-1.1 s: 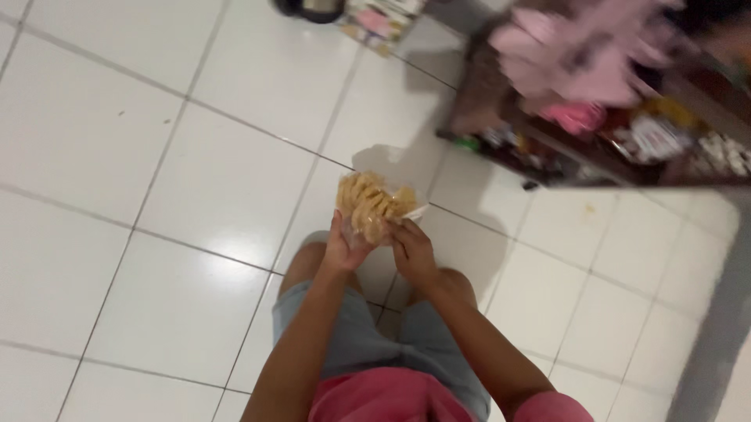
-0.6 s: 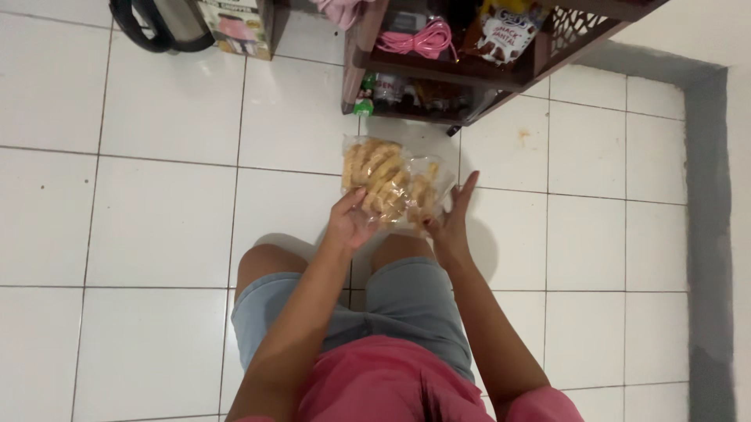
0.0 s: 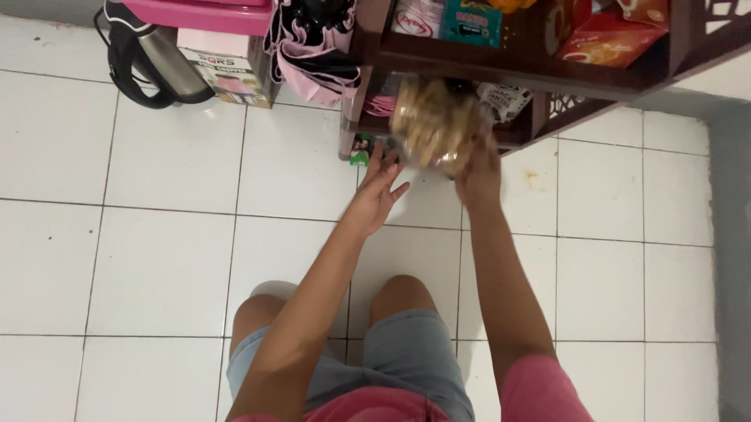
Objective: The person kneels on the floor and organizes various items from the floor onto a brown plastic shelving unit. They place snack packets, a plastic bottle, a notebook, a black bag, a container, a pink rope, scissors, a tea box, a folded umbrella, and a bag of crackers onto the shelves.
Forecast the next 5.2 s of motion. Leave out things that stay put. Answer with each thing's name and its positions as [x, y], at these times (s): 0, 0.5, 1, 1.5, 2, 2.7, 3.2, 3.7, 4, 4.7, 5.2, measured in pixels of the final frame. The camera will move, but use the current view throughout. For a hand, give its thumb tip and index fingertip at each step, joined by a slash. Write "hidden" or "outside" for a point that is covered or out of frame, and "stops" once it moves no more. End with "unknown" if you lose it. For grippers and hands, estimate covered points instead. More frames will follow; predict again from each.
clear bag of crackers: [438, 123] [424, 85] [415, 59] [459, 90] [459, 90] [459, 90] hidden hidden hidden hidden hidden
brown plastic shelving unit: [505, 73] [505, 73] [505, 73] [505, 73] [500, 62] [475, 46] outside stops
left hand: [389, 170]/[379, 145] [367, 167]/[372, 152] [367, 174]/[372, 161] [381, 85]/[303, 46] outside outside [288, 148]/[255, 114] outside outside unknown
right hand: [482, 137]/[474, 118] [438, 57]/[435, 51] [438, 71]/[441, 64] [630, 85]/[700, 74] [630, 64]/[654, 40] [598, 46]/[628, 22] [375, 172]/[412, 139] unknown

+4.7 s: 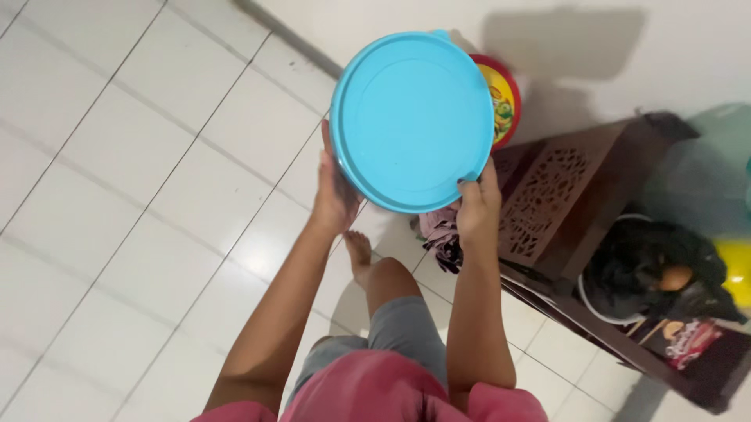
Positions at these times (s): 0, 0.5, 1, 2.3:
round blue lidded container: [412, 122] [391, 243] [422, 333] [410, 330]
left hand: [329, 150]/[332, 119] [339, 318]/[325, 256] [360, 411]/[344, 328] [364, 258]/[382, 246]
right hand: [466, 178]/[485, 142] [397, 337]/[410, 283] [424, 299]/[435, 249] [369, 258]/[382, 261]

